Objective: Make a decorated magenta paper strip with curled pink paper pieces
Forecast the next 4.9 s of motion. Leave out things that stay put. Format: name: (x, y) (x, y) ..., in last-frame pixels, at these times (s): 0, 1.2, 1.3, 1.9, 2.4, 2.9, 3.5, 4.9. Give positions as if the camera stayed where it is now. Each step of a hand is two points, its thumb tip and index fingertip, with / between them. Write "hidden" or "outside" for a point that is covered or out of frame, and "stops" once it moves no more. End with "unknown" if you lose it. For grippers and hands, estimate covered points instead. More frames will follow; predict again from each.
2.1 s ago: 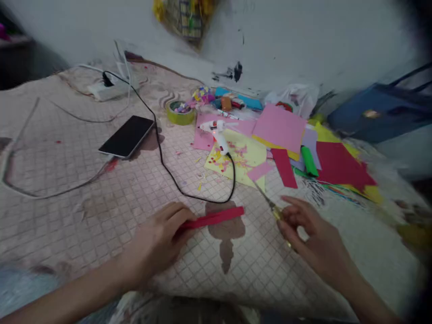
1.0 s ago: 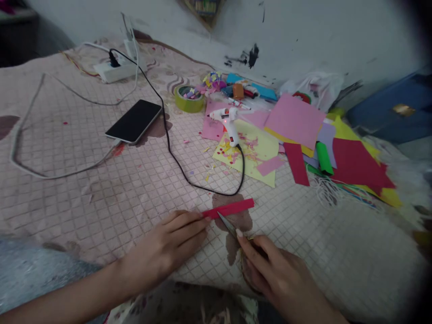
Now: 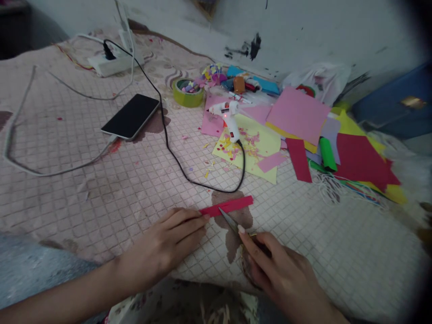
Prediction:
gold-handled scissors: (242, 234) (245, 233) (245, 232) (248, 234) (250, 236) (236, 233) (232, 235) (242, 231)
left hand: (196, 244)/(212, 233) (196, 245)/(212, 233) (195, 245)/(211, 232) (196, 246)/(212, 233) (189, 248)/(204, 235) (189, 247)/(202, 235) (189, 247)/(202, 235) (189, 244)/(204, 232)
right hand: (254, 258)/(239, 232) (258, 257)/(243, 230) (257, 257)/(243, 231) (258, 258)/(246, 231) (259, 257)/(249, 231) (250, 257)/(233, 231) (241, 258)/(228, 231) (254, 255)/(239, 229)

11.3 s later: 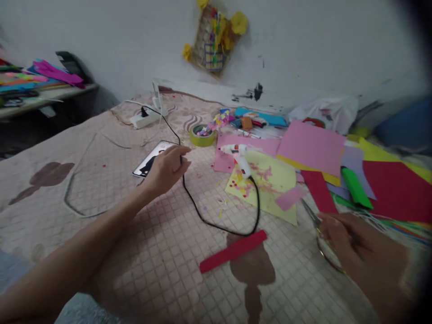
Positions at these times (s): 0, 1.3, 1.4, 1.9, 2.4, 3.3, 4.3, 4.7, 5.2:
narrow magenta paper strip: (234, 251) (243, 247) (245, 248) (246, 249) (248, 249) (250, 250) (259, 245) (260, 244) (254, 249)
gold-handled scissors: (323, 229) (335, 240) stops
left hand: (189, 163)/(192, 152) (238, 258)/(237, 246) (242, 257)/(240, 247) (189, 208)/(180, 211) (147, 181)/(140, 182) (195, 210)/(197, 211) (249, 249)/(249, 243) (251, 252)/(253, 246) (258, 262)/(252, 253)
right hand: (328, 223)/(321, 219) (259, 258)/(254, 254) (259, 258)/(253, 253) (273, 251)/(261, 240) (273, 246)/(260, 240) (290, 234)/(290, 239) (268, 256)/(260, 245) (273, 251)/(264, 238) (263, 254)/(257, 257)

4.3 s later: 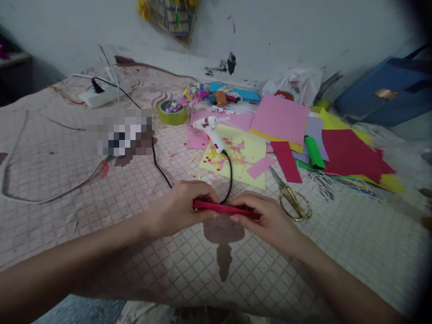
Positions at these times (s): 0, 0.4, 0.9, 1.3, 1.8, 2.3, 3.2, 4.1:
narrow magenta paper strip: (226, 209) (225, 207) (220, 212) (224, 217) (226, 227) (225, 216) (225, 214) (224, 218)
left hand: (215, 213)/(216, 208) (217, 215)/(219, 210) (222, 222)/(219, 216) (221, 223)/(219, 215) (218, 229)/(216, 218) (214, 218)/(212, 209) (216, 218)/(218, 215) (218, 223)/(219, 220)
right hand: (233, 217)/(227, 209) (236, 211)/(228, 201) (227, 215)/(223, 219) (237, 201)/(234, 210) (231, 204)/(229, 212) (260, 193)/(255, 195) (236, 219)/(233, 221) (234, 219)/(232, 225)

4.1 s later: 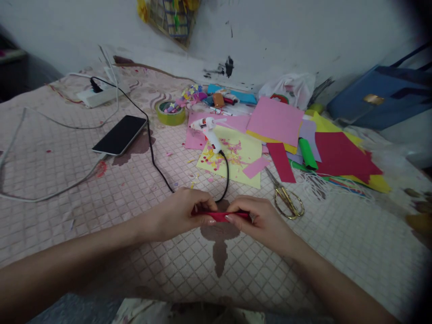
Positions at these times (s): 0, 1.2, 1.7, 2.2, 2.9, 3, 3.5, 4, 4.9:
narrow magenta paper strip: (220, 216) (219, 213) (206, 212) (215, 209) (200, 217) (201, 219) (217, 201) (218, 197) (208, 209)
left hand: (214, 220)/(215, 218) (222, 218)/(216, 220) (213, 188)/(213, 201) (223, 206)/(217, 216) (214, 189)/(210, 206) (221, 211)/(212, 217) (199, 170)/(194, 187) (207, 187)/(193, 207) (222, 211)/(213, 225)
right hand: (230, 216)/(228, 222) (226, 212)/(224, 219) (233, 206)/(232, 216) (252, 184)/(236, 201) (236, 199)/(233, 203) (234, 200)/(232, 204) (252, 188)/(249, 191) (253, 187)/(248, 191) (252, 187)/(236, 189)

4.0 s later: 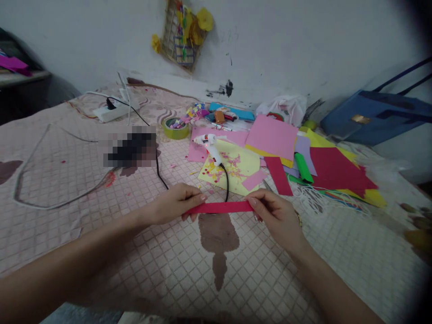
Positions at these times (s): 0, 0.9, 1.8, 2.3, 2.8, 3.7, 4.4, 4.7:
narrow magenta paper strip: (219, 208) (209, 219) (204, 235) (209, 230) (211, 227) (213, 220) (217, 216) (218, 217)
left hand: (209, 199)/(195, 217) (222, 222)/(214, 235) (221, 222)/(223, 236) (225, 227)/(224, 232) (225, 229)/(221, 230) (220, 223)/(216, 230) (222, 231)/(221, 230) (224, 230)/(223, 233)
right hand: (251, 199)/(247, 203) (250, 199)/(236, 201) (234, 210)/(232, 213) (228, 215)/(226, 214) (226, 218)/(223, 215) (228, 215)/(224, 206) (232, 208)/(230, 207) (224, 216)/(222, 214)

